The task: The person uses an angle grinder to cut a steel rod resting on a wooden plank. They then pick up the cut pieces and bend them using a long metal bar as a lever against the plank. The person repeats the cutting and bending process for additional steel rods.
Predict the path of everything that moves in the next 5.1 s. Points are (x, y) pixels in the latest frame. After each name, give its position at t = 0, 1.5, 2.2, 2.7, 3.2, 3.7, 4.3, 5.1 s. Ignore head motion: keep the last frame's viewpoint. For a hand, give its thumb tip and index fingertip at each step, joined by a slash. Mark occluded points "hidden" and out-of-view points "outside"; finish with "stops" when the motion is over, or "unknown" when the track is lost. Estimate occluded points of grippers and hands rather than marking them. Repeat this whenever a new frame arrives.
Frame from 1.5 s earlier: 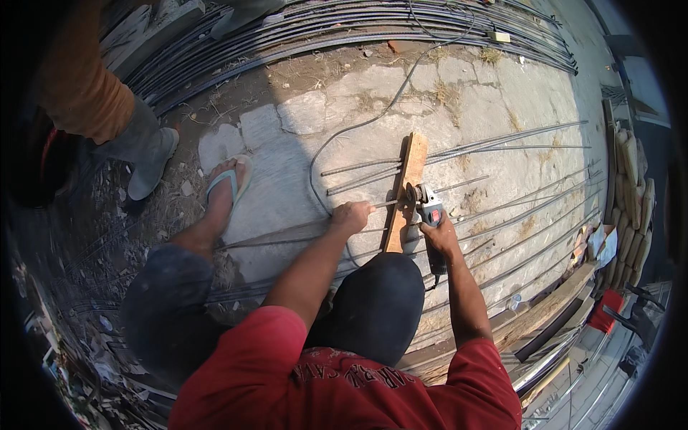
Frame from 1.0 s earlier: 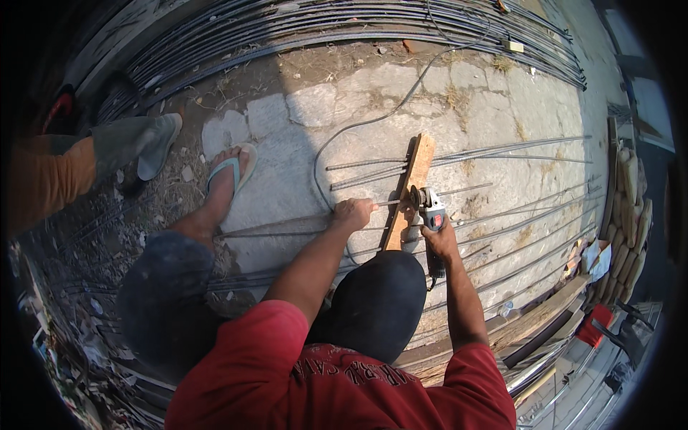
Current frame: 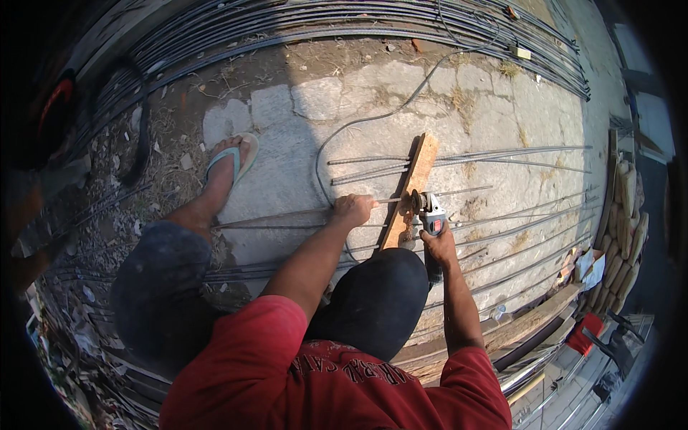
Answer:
angle grinder: (433, 223) (432, 219) (432, 216) (432, 222) (426, 223) (412, 195) (336, 79) (374, 96)
long metal bending bar: hidden hidden hidden hidden hidden hidden (436, 273) (422, 280)
long steel rod: (323, 211) (322, 211) (321, 210) (323, 211) (322, 208) (331, 205) (340, 201) (340, 201)
left hand: (376, 202)/(369, 204) (375, 202)/(369, 204) (374, 202)/(369, 205) (375, 202)/(370, 205) (373, 204)/(368, 198) (404, 240)/(397, 214) (325, 103)/(318, 85) (390, 120)/(391, 100)
right hand: (422, 232)/(434, 220) (423, 228)/(433, 216) (421, 226)/(431, 216) (422, 232)/(433, 222) (438, 222)/(422, 221) (410, 212)/(413, 196) (349, 286)/(347, 279) (400, 276)/(407, 284)

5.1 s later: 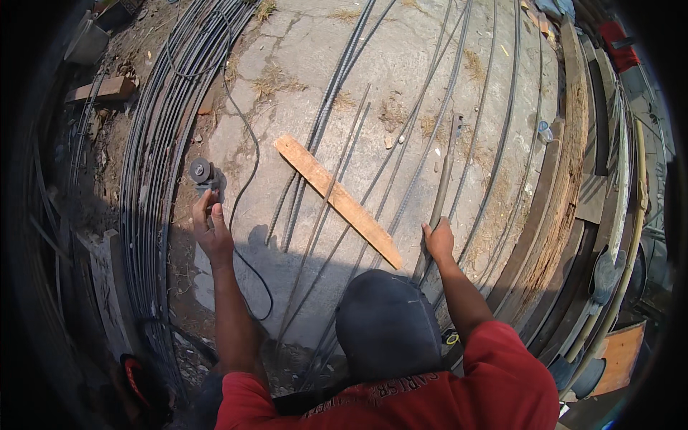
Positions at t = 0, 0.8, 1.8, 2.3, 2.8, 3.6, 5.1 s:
long metal bending bar: (439, 210) (454, 203) (406, 178) (406, 215) (380, 205) (303, 218) (442, 219)
long steel rod: (312, 239) (315, 239) (319, 233) (313, 235) (271, 229) (288, 209) (264, 216)
left hand: (218, 205)/(208, 192) (315, 237)/(313, 245) (322, 225)/(321, 233) (312, 226)/(316, 236) (271, 223)/(276, 243) (289, 179)/(295, 196) (271, 181)/(276, 197)
right hand: (424, 225)/(440, 221) (446, 228)/(450, 230) (418, 223)/(423, 230) (417, 251)/(422, 251) (403, 237)/(409, 235) (292, 236)/(299, 239) (445, 136)/(463, 114)

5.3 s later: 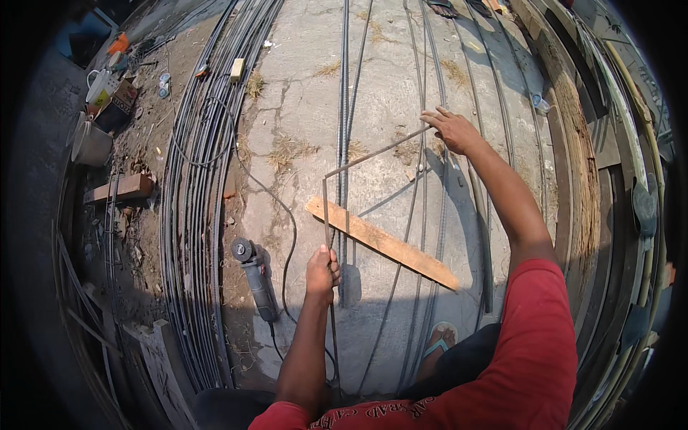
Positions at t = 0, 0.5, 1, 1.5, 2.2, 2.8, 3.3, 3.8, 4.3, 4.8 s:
long metal bending bar: (480, 220) (480, 220) (480, 220) (487, 226) (478, 262) (467, 273) (484, 278) (486, 287) (477, 292) (502, 262)
long steel rod: (330, 274) (337, 278) (369, 271) stops
short steel rod piece: hidden hidden (408, 186) (404, 188) (400, 193) (406, 193) (412, 201) (415, 205) (436, 218) (535, 236)
short steel rod piece: hidden hidden (451, 190) (453, 194) (454, 189) (458, 184) (460, 182) (460, 182) (463, 173) (477, 188)
left hand: (322, 244)/(331, 259) (326, 251)/(330, 252) (357, 237)/(354, 226) (375, 190)/(374, 180) (384, 189)/(378, 193) (391, 197)/(382, 201) (403, 209)/(393, 213) (410, 214)/(400, 218) (458, 232)/(440, 233) (483, 319)/(491, 284)
right hand: (438, 134)/(427, 118) (434, 234)/(436, 234) (486, 204)/(491, 191) (480, 254)/(492, 250) (477, 309)/(475, 309) (469, 320)/(468, 319) (486, 317)/(476, 315) (483, 319)/(476, 313) (476, 316)/(474, 307) (490, 299)/(502, 289)

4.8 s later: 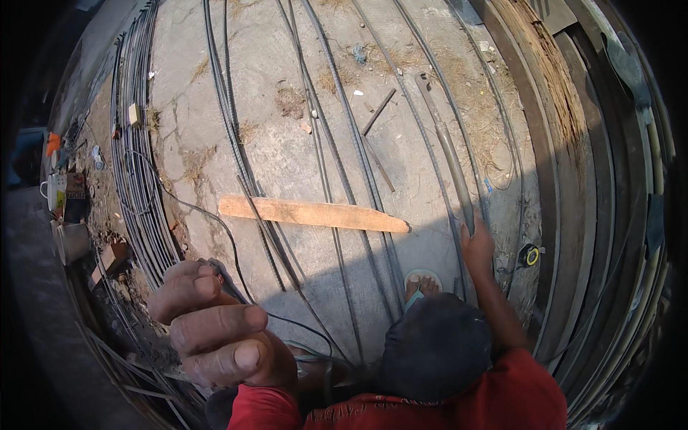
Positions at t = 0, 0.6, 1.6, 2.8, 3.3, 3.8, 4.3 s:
long metal bending bar: (459, 181) (448, 161) (448, 161) (442, 223) (434, 234) (465, 259) (447, 275)
short steel rod piece: (382, 171) (385, 161) (400, 140) (384, 155) stops
left hand: (235, 359)/(218, 317) (353, 167)/(363, 143) (352, 190)/(351, 175) (366, 161)/(360, 163) (375, 162)/(364, 169) (374, 165)/(364, 173) (377, 164)/(365, 181)
right hand: (463, 227)/(475, 212) (397, 179)/(398, 174) (453, 182)/(469, 169) (463, 269)/(465, 268) (446, 281)/(451, 269) (467, 268)/(460, 270) (436, 273)/(432, 277)

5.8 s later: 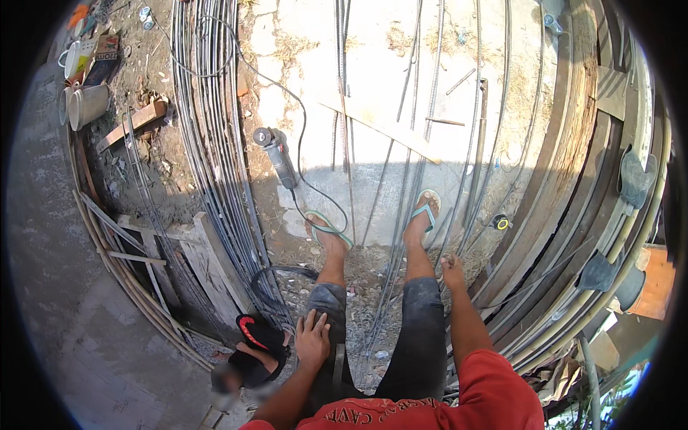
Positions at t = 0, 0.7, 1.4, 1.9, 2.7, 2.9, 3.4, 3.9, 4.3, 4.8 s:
angle grinder: (278, 159) (278, 159) (278, 159) (278, 159) (278, 159) (278, 159) (278, 159) (268, 154) (273, 165) (422, 149)
short steel rod piece: (445, 121) (445, 121) (445, 121) (445, 121) (436, 116) (418, 129) stops
left hand: (333, 331)/(325, 315) (464, 366)/(457, 344) unknown
right hand: (443, 255)/(453, 251) (458, 285)/(474, 263) (490, 260)/(493, 264) (495, 265)/(500, 268) (450, 123)/(453, 119) (424, 137)/(429, 133) (427, 210)/(435, 206) (426, 207)/(434, 211) (420, 207)/(426, 207) (413, 159)/(413, 149)

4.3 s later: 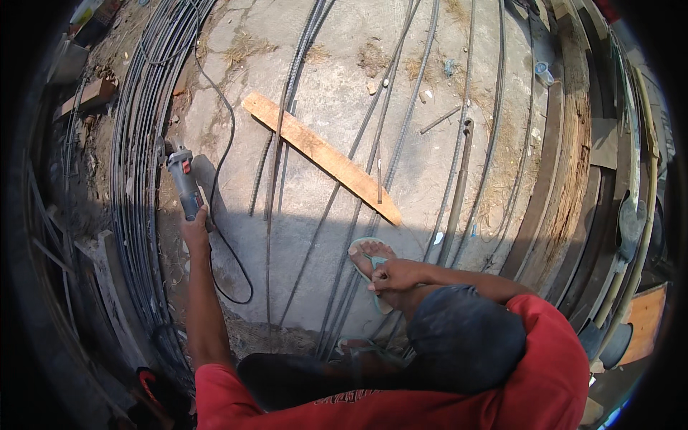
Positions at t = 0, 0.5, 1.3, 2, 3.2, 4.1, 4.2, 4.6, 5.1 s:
angle grinder: (185, 185) (388, 199) (444, 188) (449, 184) (410, 181) (408, 180) stops
short steel rod piece: (380, 177) (380, 177) (380, 177) (380, 177) (350, 161) stops
left hand: (202, 208)/(194, 208) (402, 257)/(371, 241) (452, 235)/(421, 231) (447, 224)/(413, 218) (356, 183)/(349, 186) (361, 179)/(358, 187) stops
right hand: (370, 287)/(377, 289) (374, 209)/(375, 199) (470, 178)/(432, 188) (466, 165)/(441, 174) (396, 181)/(400, 170) (390, 183)/(401, 169) stops

